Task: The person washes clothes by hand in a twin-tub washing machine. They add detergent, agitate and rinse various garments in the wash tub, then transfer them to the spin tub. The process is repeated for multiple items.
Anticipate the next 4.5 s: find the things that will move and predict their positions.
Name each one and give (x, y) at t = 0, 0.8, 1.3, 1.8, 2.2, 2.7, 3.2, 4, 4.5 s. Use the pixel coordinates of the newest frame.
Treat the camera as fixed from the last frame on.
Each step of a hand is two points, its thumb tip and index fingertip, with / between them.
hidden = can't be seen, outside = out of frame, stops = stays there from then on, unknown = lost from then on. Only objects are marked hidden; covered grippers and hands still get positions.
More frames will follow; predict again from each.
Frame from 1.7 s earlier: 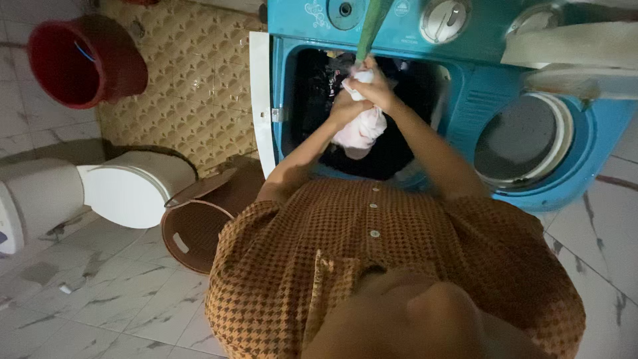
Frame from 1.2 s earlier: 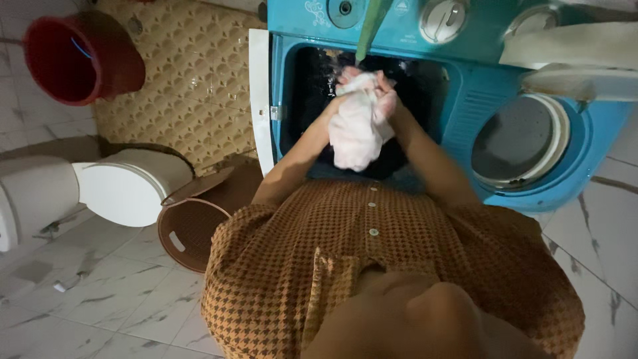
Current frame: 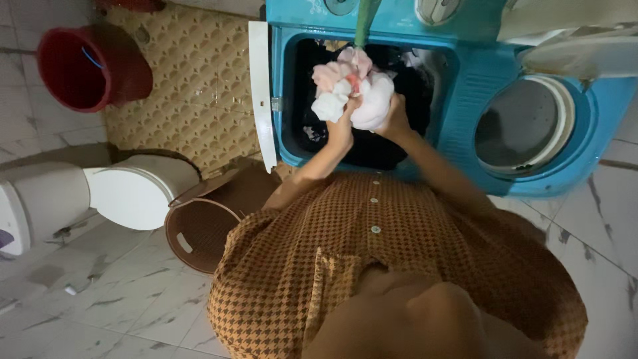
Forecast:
white and pale pink garment: (353, 90) (344, 75) (355, 92) (357, 118) (363, 123) (363, 131) (433, 124) (479, 96) hidden
left hand: (358, 99)/(353, 91) (335, 57)/(337, 59) (359, 97)/(358, 74) (369, 123)/(377, 101) (377, 119)/(376, 105) (382, 126)/(375, 111) (428, 155)/(423, 98) (441, 125)/(443, 81) (390, 140)/(400, 105)
right hand: (354, 114)/(378, 70) (351, 108)/(379, 73) (359, 128)/(361, 103) (384, 128)/(372, 98) (359, 120)/(363, 102) (366, 102)/(381, 105) (417, 133)/(425, 89) (462, 127)/(499, 109) (414, 136)/(424, 119)

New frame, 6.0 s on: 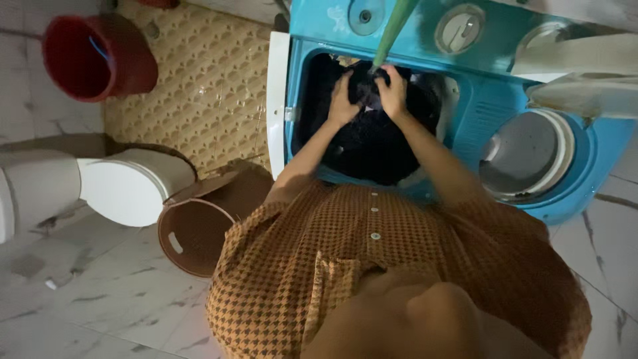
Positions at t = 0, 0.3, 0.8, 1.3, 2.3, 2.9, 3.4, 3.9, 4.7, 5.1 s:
dark navy garment: (365, 86) (382, 91) (353, 88) (367, 104) (380, 110) (376, 100) (366, 113) (383, 108) (370, 97) (367, 103)
left hand: (360, 102)/(351, 75) (374, 80)/(375, 68) (343, 93)/(341, 93) (353, 64)/(375, 71) (378, 107)/(385, 113) (372, 117)/(369, 107) (345, 121)/(348, 125) (360, 123)/(354, 110) (356, 80)/(365, 80) (367, 84)/(342, 82)
right hand: (377, 76)/(381, 65) (387, 107)/(395, 95) (367, 86)/(372, 68) (377, 132)/(374, 118) (395, 87)/(380, 81) (378, 99)/(378, 86) (399, 110)/(396, 96) (411, 111)/(414, 100) (377, 102)/(390, 78) (363, 117)/(381, 83)

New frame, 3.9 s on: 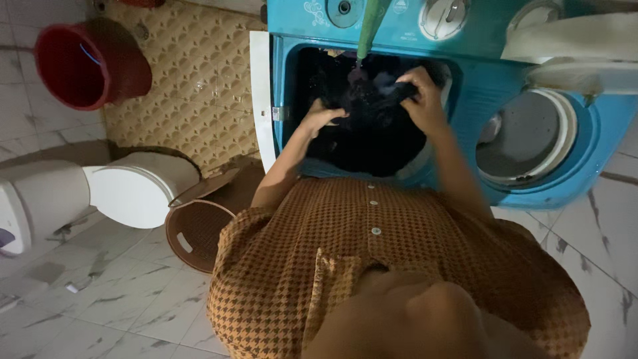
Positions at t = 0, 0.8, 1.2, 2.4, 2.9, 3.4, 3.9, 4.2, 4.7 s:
dark navy garment: (367, 98) (354, 86) (351, 94) (388, 92) (361, 84) (352, 70) (365, 112) (357, 116) (357, 128)
left hand: (346, 114)/(340, 101) (339, 69)/(349, 68) (350, 73)/(325, 73) (314, 68)/(309, 65) (350, 78)/(354, 66) (346, 65)/(340, 59) (354, 114)/(355, 118) (350, 113)/(353, 113) (348, 116)/(351, 116)
right hand: (395, 98)/(397, 87) (360, 92)/(372, 66) (347, 108)/(362, 72) (455, 90)/(450, 87) (373, 66)/(376, 52) (350, 77)/(356, 60) (361, 103)/(367, 109) (358, 123)/(364, 110) (359, 115)/(364, 119)

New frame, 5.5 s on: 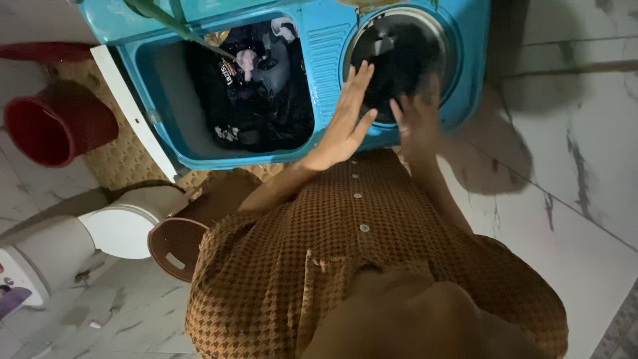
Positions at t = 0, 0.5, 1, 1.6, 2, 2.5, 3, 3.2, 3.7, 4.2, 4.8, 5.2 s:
small pink garment: (245, 63) (245, 63) (245, 63) (254, 61) (271, 54) (260, 54) (261, 52) (256, 65) (276, 69) (287, 65) (297, 103) (340, 108)
left hand: (376, 110)/(369, 68) (337, 114)/(326, 78) (267, 103)/(245, 81) (277, 86)/(262, 71) (300, 76)/(292, 56) (289, 56)/(286, 44) (268, 48)/(280, 44) (269, 22)/(283, 29) (293, 63)/(300, 66) (308, 81)/(306, 74) (308, 123)/(291, 95) (325, 125)/(317, 87)
right hand: (418, 94)/(434, 73) (362, 100)/(364, 74) (286, 85)/(278, 70) (278, 67)/(281, 56) (293, 53)/(302, 52) (303, 76)/(305, 52) (279, 59)/(274, 45) (282, 86)/(276, 77) (284, 38)/(271, 44) (290, 28)/(289, 42) (306, 111)/(303, 92) (355, 117)/(362, 105)

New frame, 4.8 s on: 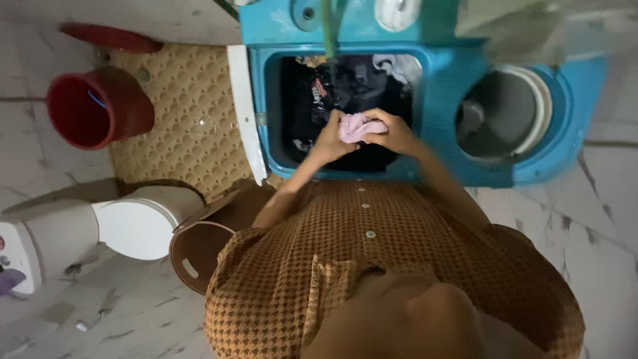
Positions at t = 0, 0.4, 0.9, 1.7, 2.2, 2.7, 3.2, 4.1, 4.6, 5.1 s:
small pink garment: (359, 127) (411, 138) (485, 117) (480, 94) stops
gray-blue garment: (359, 90) (359, 90) (359, 90) (359, 90) (359, 90) (326, 65) (342, 58) (348, 60) (354, 67) (352, 60)
left hand: (358, 146)/(345, 117) (384, 152)/(384, 115) (428, 142)/(440, 111) (414, 150)/(409, 111) (345, 116)/(327, 87) (340, 104)/(329, 92) (348, 61)/(344, 62) (339, 78)/(329, 75) (339, 59)/(357, 76) (354, 75)/(369, 76)
right hand: (364, 135)/(362, 117) (419, 148)/(427, 136) (466, 142)/(480, 131) (418, 136)/(421, 130) (361, 76)/(357, 66) (334, 68)/(342, 59) (362, 47)/(360, 46) (355, 82)/(358, 66) (365, 69)/(365, 66) (382, 49)/(354, 56)

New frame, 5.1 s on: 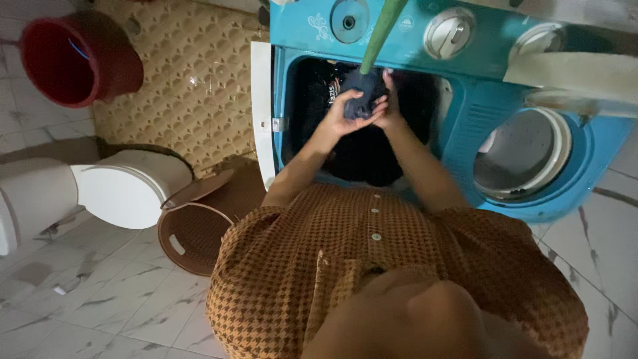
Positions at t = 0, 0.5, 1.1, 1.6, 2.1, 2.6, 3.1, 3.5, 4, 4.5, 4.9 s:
gray-blue garment: (363, 94) (360, 102) (377, 136) (486, 220) (573, 193) hidden hidden hidden hidden hidden hidden
black garment with red and white print: (335, 89) (335, 89) (335, 89) (335, 89) (335, 89) (335, 89) (335, 89) (335, 89) (399, 90) (461, 113) (515, 137)
left hand: (360, 95)/(375, 97) (373, 112)/(367, 111) (367, 144)/(348, 116) (405, 176)/(407, 141) (464, 182)/(476, 148) (448, 162)/(450, 130) (371, 122)/(361, 99) (375, 111)/(361, 88) (377, 107)/(367, 72) (408, 101)/(401, 79) (412, 108)/(412, 84)
right hand: (391, 71)/(362, 74) (351, 82)/(352, 81) (368, 120)/(374, 103) (456, 173)/(457, 158) (492, 167)/(528, 155) (460, 150)/(464, 137) (384, 76)/(379, 74) (372, 70)/(379, 58) (396, 90)/(396, 89) (454, 113)/(457, 113) (501, 137)/(513, 135)

